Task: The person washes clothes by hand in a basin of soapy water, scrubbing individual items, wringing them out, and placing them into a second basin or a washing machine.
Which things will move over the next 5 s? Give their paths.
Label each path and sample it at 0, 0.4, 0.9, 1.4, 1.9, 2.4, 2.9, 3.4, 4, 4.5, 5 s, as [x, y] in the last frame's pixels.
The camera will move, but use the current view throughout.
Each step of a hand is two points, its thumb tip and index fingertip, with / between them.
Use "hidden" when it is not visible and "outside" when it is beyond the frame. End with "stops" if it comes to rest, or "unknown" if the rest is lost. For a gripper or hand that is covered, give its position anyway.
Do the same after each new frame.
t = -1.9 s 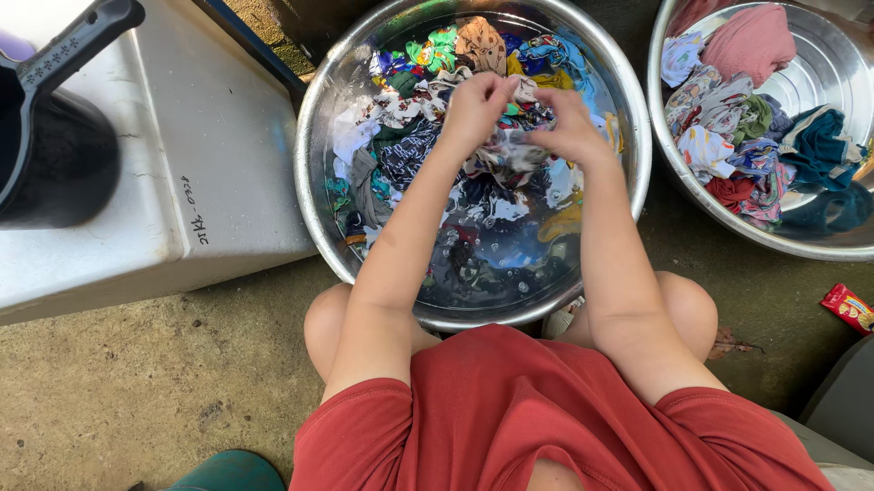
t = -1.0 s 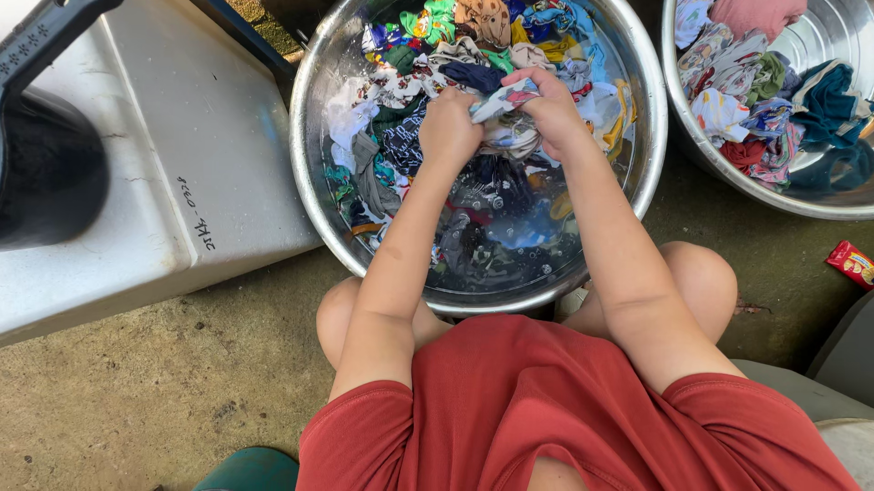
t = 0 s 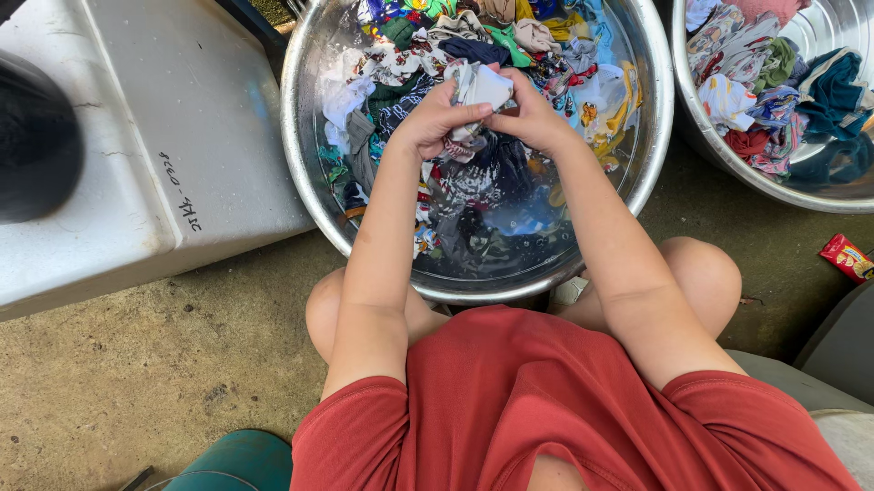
white patterned garment: [478, 98] [484, 100] [518, 56] [491, 112] [479, 148] [483, 130] [490, 91] [487, 141] [499, 76] [518, 117] [491, 109]
left hand: [485, 104]/[491, 71] [436, 109]/[420, 88] [502, 87]/[493, 77] [448, 114]/[468, 66] [468, 156]/[478, 135] [442, 97]/[445, 85] [479, 81]/[478, 29] [483, 170]/[485, 156] [507, 101]/[496, 61] [518, 130]/[517, 99] [507, 82]/[487, 74]
right hand: [487, 119]/[487, 88] [549, 62]/[536, 57] [546, 89]/outside [526, 93]/[520, 52] [484, 171]/[480, 139] [506, 102]/[507, 99] [520, 65]/[516, 20] [487, 165]/[491, 120] [513, 55]/[510, 58] [526, 92]/[505, 100] [518, 82]/[505, 90]

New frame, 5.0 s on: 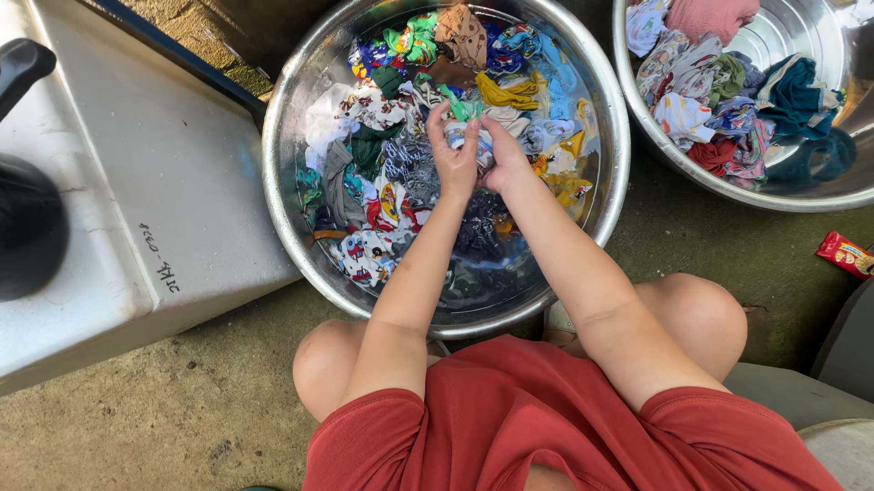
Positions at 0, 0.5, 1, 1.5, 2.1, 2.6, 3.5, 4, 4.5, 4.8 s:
white patterned garment: [471, 142] [528, 96] [630, 24] [773, 13] [794, 19] stops
light green printed garment: [464, 106] [464, 106] [464, 106] [464, 106] [464, 106] [464, 106] [461, 94] [535, 85] [481, 120] [496, 132]
left hand: [470, 122]/[451, 116] [542, 62]/[548, 73] outside [728, 38]/outside [559, 65]/[546, 22] [457, 126]/[440, 91] [473, 134]/[442, 99] [484, 134]/[466, 104] [427, 110]/[427, 113] [476, 121]/[472, 120]
right hand: [485, 119]/[474, 127] [531, 79]/[545, 82] [684, 17]/outside [824, 14]/[862, 1] [633, 47]/[644, 31] [535, 99]/[538, 84] [475, 80]/[472, 87] outside [569, 86]/[565, 83] [481, 164]/[485, 137]

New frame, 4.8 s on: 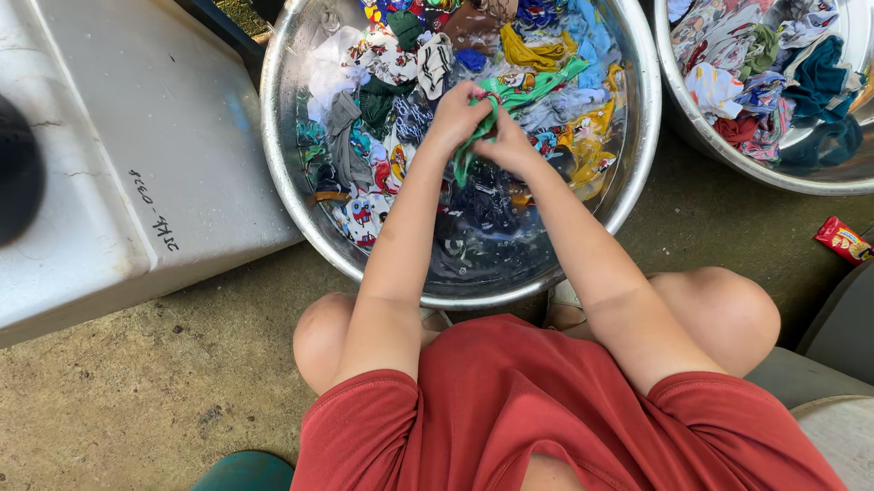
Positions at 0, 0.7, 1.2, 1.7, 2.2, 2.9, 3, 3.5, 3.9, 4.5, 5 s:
light green printed garment: [497, 109] [477, 76] [481, 82] [504, 99] [507, 102] [494, 121] [485, 124] [490, 133] [520, 131] stops
left hand: [477, 95]/[473, 94] [427, 123]/[426, 109] [470, 114]/[464, 112] [498, 137]/[494, 101] [497, 110]/[488, 98] [474, 114]/[466, 107] [460, 104]/[455, 100] [479, 108]/[464, 89] outside/[508, 18] outside unknown
right hand: [479, 143]/[485, 114] [489, 131]/[490, 121] [503, 127]/[505, 122] [531, 85]/[530, 76] [529, 100]/[530, 84] [524, 100]/[517, 87] [511, 105]/[509, 93] [502, 115]/[514, 84] [530, 35]/[538, 4] outside unknown

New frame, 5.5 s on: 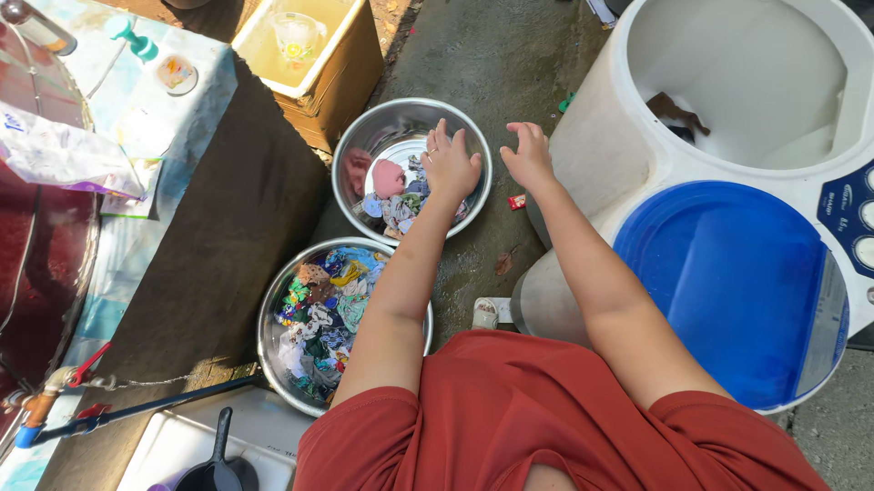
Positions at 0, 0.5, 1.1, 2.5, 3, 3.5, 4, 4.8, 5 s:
left hand: [477, 159]/[459, 131] [727, 122]/[730, 81] outside outside outside outside [846, 63]/[867, 17] [517, 104]/[503, 78] [450, 132]/[433, 108]
right hand: [504, 151]/[510, 127] [764, 118]/[790, 98] outside outside outside outside outside [539, 97]/[546, 73] [470, 122]/[472, 98]

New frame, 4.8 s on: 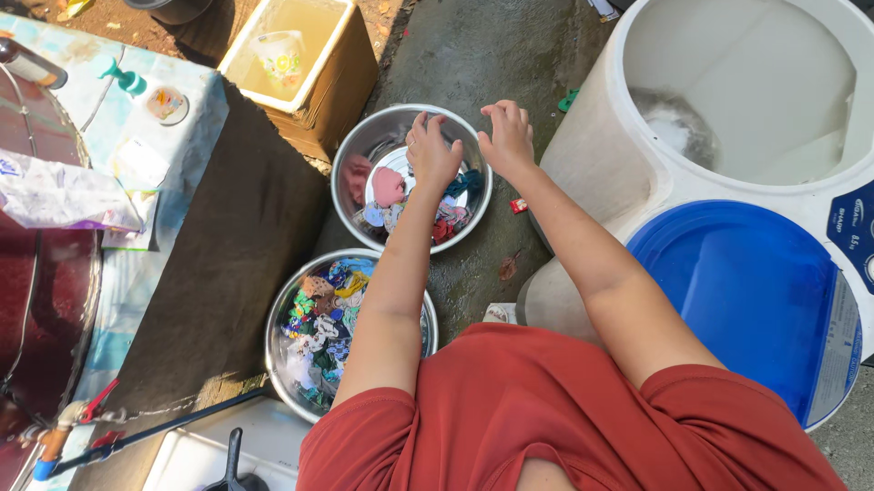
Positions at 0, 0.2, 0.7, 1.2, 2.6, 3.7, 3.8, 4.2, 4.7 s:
light green printed garment: hidden hidden hidden hidden [397, 302] [374, 302] [374, 302] [381, 293] [371, 307]
left hand: [460, 146]/[443, 120] [394, 177]/[375, 155] [322, 250]/[296, 239] [322, 284]/[295, 281] [389, 302]/[380, 304] [365, 300]/[368, 295] [368, 299]/[368, 294] [380, 302]/[382, 302] [361, 303]/[363, 300]
right hand: [482, 138]/[486, 113] [413, 167]/[412, 143] [338, 230]/[328, 212] [334, 251]/[320, 237] [388, 290]/[380, 282] [375, 292]/[372, 294] [372, 290]/[371, 295] [371, 277]/[375, 275] [378, 306]/[379, 306]

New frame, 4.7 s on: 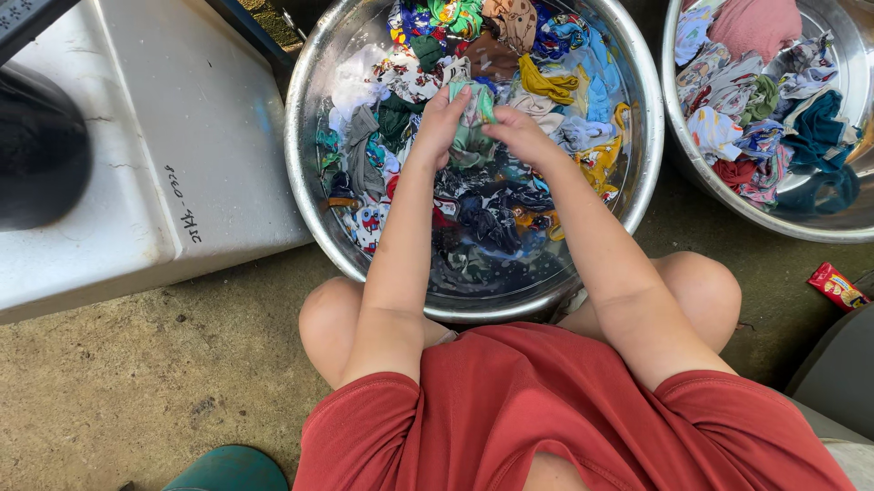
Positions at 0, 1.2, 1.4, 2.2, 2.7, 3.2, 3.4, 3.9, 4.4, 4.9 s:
light green printed garment: [472, 117] [467, 91] [474, 92] [500, 128] [479, 169] [493, 134] [503, 103] [482, 165] [499, 109] [521, 134]
left hand: [471, 92]/[476, 90] [461, 74]/[476, 67] [463, 75]/[477, 76] [483, 126]/[480, 100] [465, 205]/[475, 173] [478, 160]/[461, 152] [474, 114]/[459, 107] [477, 198]/[487, 180] [509, 136]/[496, 88] [526, 153]/[527, 100]
right hand: [483, 129]/[480, 131] [499, 70]/[479, 84] [513, 52]/[504, 56] [515, 126]/[507, 113] [494, 184]/[495, 176] [532, 125]/[516, 112] [550, 88]/[539, 81] [494, 194]/[492, 184] [511, 90]/[513, 94] [534, 114]/[514, 113]

